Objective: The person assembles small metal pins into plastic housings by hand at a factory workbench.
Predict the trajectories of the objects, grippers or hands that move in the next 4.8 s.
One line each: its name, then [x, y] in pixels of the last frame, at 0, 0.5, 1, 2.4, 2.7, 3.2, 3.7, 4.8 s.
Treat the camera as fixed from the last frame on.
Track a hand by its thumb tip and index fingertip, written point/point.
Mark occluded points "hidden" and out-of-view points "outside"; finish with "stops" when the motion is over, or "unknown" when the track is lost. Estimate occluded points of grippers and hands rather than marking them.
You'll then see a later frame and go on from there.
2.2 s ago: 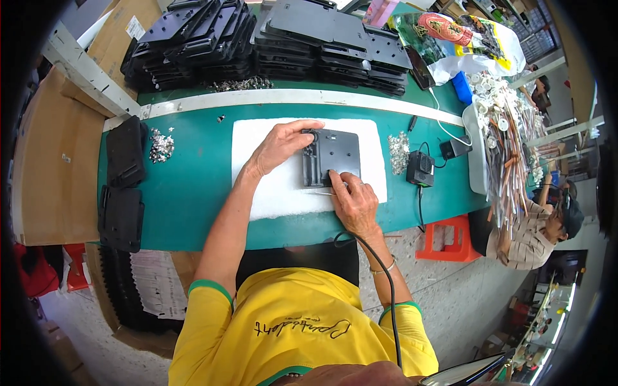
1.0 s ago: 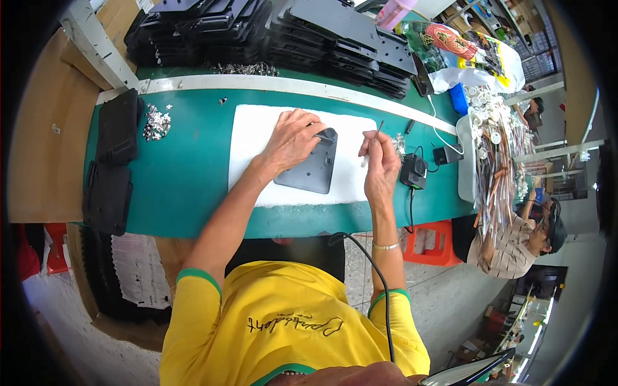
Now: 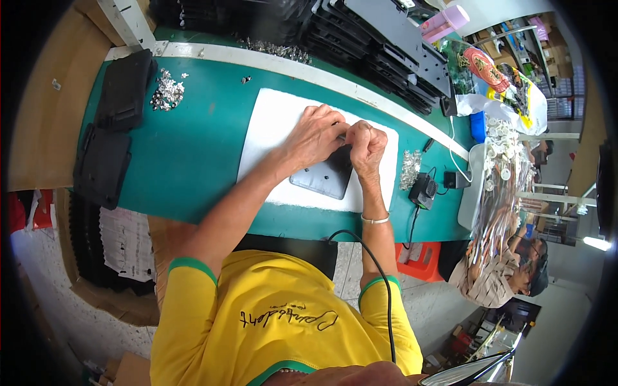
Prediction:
black plastic housing: [324, 167] [326, 159] [329, 158] [330, 156] [331, 157] [344, 158] [350, 163] [344, 153]
thin metal hand tool: [353, 137] [374, 133] [362, 131] [339, 114] [351, 124] [380, 156] [358, 185] [397, 170]
left hand: [339, 141]/[343, 133] [324, 133]/[331, 116] [324, 137]/[330, 122] [321, 132]/[318, 114] [319, 134]/[320, 116] [339, 135]/[345, 119] [350, 144]/[358, 125] [337, 128]/[344, 104]
right hand: [357, 123]/[351, 139] [408, 123]/[381, 123] [400, 115]/[371, 122] [364, 81]/[340, 112] [397, 97]/[372, 119] [423, 135]/[403, 153] [332, 188]/[348, 178] [393, 168]/[391, 162]

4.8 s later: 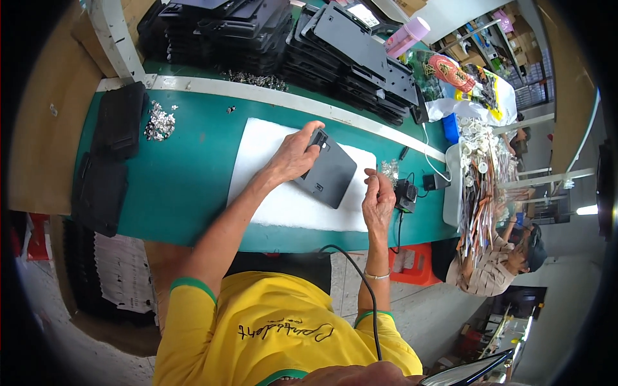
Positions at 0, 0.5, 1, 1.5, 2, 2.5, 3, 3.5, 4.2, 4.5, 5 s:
thin metal hand tool: [376, 179] [344, 175] [321, 162] [318, 160] [317, 159] [315, 160] [322, 163] [330, 167] [315, 159] [314, 158] [311, 153]
left hand: [316, 147]/[320, 124] [308, 142]/[301, 133] [305, 150]/[302, 143] [305, 151]/[305, 145] [302, 149]/[305, 143] [303, 149]/[305, 142] [305, 151]/[305, 144] [297, 145]/[306, 139] stops
right hand: [371, 177]/[369, 172] [343, 176]/[341, 163] [323, 170]/[324, 155] [322, 169]/[321, 157] [322, 170]/[323, 166] [317, 171]/[319, 168] [321, 161]/[322, 159] [341, 183]/[335, 170] [320, 169]/[317, 158] [317, 171]/[318, 158] [314, 170]/[316, 160]

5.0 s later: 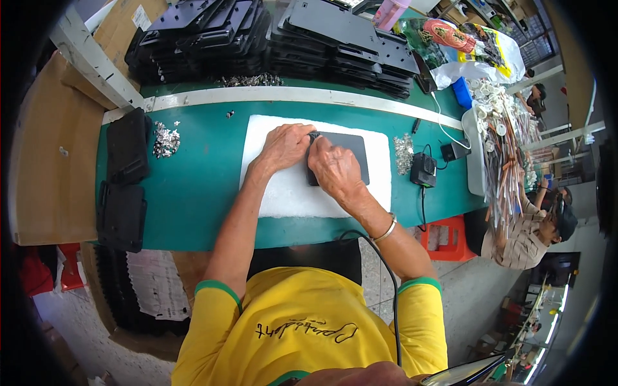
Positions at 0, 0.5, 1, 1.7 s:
thin metal hand tool: [318, 141] [324, 143] [330, 145] [320, 142]
right hand: [324, 157]/[324, 146] [321, 144]/[319, 142] [337, 156]/[334, 150] [327, 152]/[326, 147]

